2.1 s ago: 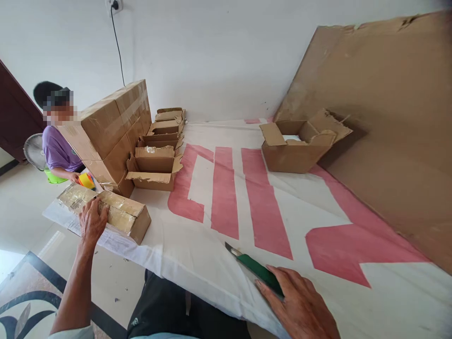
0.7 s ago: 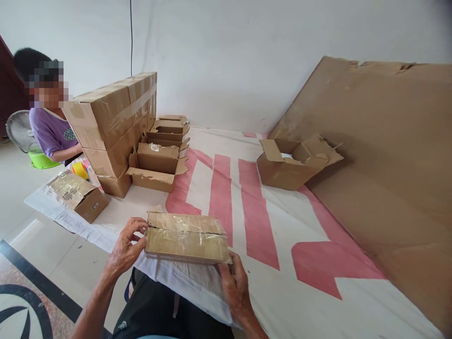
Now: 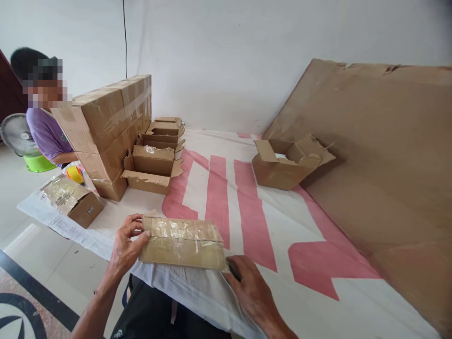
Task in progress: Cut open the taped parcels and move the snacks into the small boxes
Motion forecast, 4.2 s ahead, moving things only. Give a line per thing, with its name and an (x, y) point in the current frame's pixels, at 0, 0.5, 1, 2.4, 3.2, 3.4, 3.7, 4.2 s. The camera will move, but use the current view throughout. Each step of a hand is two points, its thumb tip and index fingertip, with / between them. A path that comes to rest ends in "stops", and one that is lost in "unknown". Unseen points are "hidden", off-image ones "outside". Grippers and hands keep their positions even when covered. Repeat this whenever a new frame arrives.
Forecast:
taped cardboard parcel: (184, 244) (181, 276) (178, 294) (169, 296) (168, 293) (170, 294) (172, 296) (172, 299)
green utility knife: (232, 269) (198, 258) stops
left hand: (150, 232)/(149, 236) (149, 240)/(148, 247) (143, 257)/(145, 264) (142, 253)/(139, 277) (140, 246)/(143, 266) (142, 242)/(142, 265) (142, 243)/(141, 267) (144, 247)/(138, 268)
right hand: (224, 261)/(226, 261) (202, 258)/(198, 254) (144, 255)/(146, 250) (144, 249)/(146, 265) (145, 259)/(144, 261) (150, 261)/(142, 254) (153, 264)/(139, 253) (153, 266)/(142, 259)

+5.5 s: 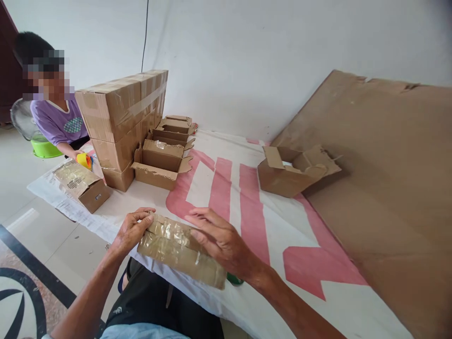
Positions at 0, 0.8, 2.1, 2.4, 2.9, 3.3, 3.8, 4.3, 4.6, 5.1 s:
taped cardboard parcel: (182, 250) (181, 234) (181, 237) (181, 237) (178, 237) (180, 237) (180, 235) (180, 231) (182, 233) (183, 236)
green utility knife: (234, 279) hidden (196, 231) (196, 226) (184, 223) (218, 242) (250, 260) (245, 255) (258, 274) (258, 274)
left hand: (155, 217)/(157, 227) (151, 235)/(156, 226) (147, 241)/(154, 233) (147, 242)/(154, 234) (147, 239)/(158, 228) (146, 237)/(156, 225) (151, 239)/(159, 224) (151, 229)/(158, 206) (152, 230)/(157, 208) (156, 229)/(158, 213)
right hand: (196, 230)/(184, 221) (222, 229)/(205, 224) (204, 225)/(196, 234) (202, 222)/(196, 231) (187, 220)/(188, 230) unknown

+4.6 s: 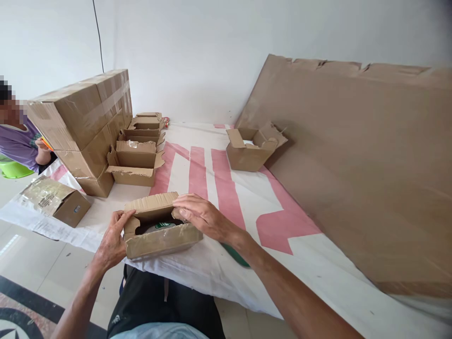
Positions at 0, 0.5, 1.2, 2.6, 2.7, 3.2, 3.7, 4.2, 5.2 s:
taped cardboard parcel: (162, 231) (165, 234) (159, 238) (166, 235) (166, 234) (165, 232) (169, 231) (177, 237) (175, 230)
green and clear snack bag: (161, 227) (161, 227) (161, 227) (161, 227) (162, 245) (159, 245) (163, 256) (198, 201) (152, 167)
left hand: (135, 235)/(136, 212) (138, 233)/(138, 216) (156, 243)/(142, 250) (147, 261)/(137, 211) (146, 259)/(137, 211) (147, 255)/(136, 210) (145, 250)/(139, 208) (153, 256)/(141, 204) (157, 184)/(155, 172)
right hand: (182, 211)/(171, 208) (171, 219)/(164, 203) (169, 247)/(170, 249) (186, 238)/(182, 236) (185, 241)/(186, 241) (189, 239)/(193, 245) (184, 215)/(197, 226) (195, 140)/(212, 150) (165, 169)/(165, 162)

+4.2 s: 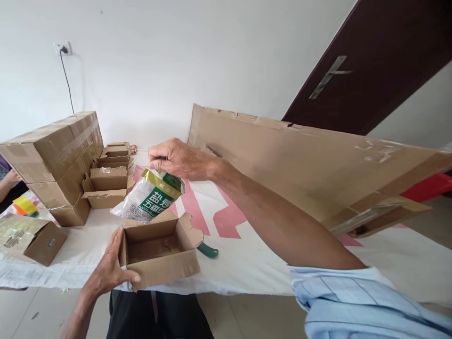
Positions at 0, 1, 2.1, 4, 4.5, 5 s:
green and clear snack bag: (150, 198) (125, 186) (130, 193) (203, 171) (182, 177) (165, 182)
small open cardboard box: (107, 187) (107, 187) (107, 187) (108, 190) (111, 181) (112, 180)
left hand: (136, 271)/(121, 224) (132, 202)/(129, 193) (130, 204)/(129, 199) (120, 201)/(117, 201) (120, 191)/(118, 198) (124, 198)/(123, 196)
right hand: (149, 165)/(159, 171) (136, 189)/(136, 184) (134, 194)/(133, 197) (201, 191)/(198, 188) unknown

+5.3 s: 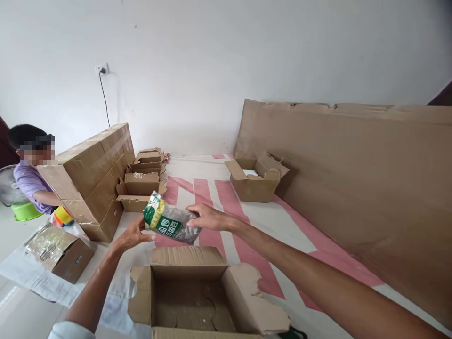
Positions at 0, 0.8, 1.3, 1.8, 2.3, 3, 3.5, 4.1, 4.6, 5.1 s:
taped cardboard parcel: (194, 298) (194, 298) (194, 298) (194, 298) (182, 277) (133, 220) (134, 223) (131, 232) (129, 238) (129, 238)
green utility knife: (293, 334) (293, 334) (293, 334) (293, 334) (267, 315) (256, 296) (255, 298) (258, 306) hidden hidden
green and clear snack bag: (172, 220) (142, 213) (140, 210) (126, 199) stops
left hand: (153, 235)/(154, 216) (141, 231)/(139, 226) (147, 221)/(144, 217) (149, 225)/(149, 222) (168, 301)/(173, 302) (123, 232)/(126, 233) (127, 239)/(129, 234) (130, 250)/(135, 234) (92, 258)/(91, 244) (45, 239)/(37, 237)
right hand: (187, 225)/(189, 224) (148, 205)/(150, 203) (155, 202)/(152, 204) (245, 239)/(238, 236) (257, 287)/(251, 285) (257, 304)/(254, 292) (257, 304)/(255, 294) (261, 314)/(257, 303) unknown

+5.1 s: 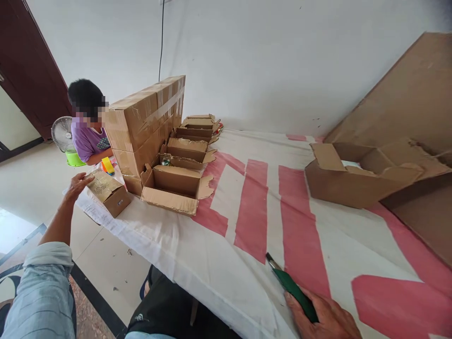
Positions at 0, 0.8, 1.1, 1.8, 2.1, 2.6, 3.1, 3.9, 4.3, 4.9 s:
taped cardboard parcel with printed text: (108, 192) (167, 238) (196, 250) (201, 249) (205, 243) (214, 245) (204, 244) (202, 246) (199, 246) (212, 245)
green utility knife: hidden (290, 283) (292, 277) (252, 251) (255, 244) (254, 247) (233, 248) (185, 230) (176, 224) (240, 233)
left hand: (95, 177)/(88, 174) (148, 229)/(140, 213) (162, 242)/(159, 226) (165, 237)/(168, 229) (170, 232)/(171, 229) (172, 238)/(179, 232) (169, 242)/(174, 235) (170, 241)/(177, 232) (170, 237)/(175, 227) (179, 237)/(183, 230)

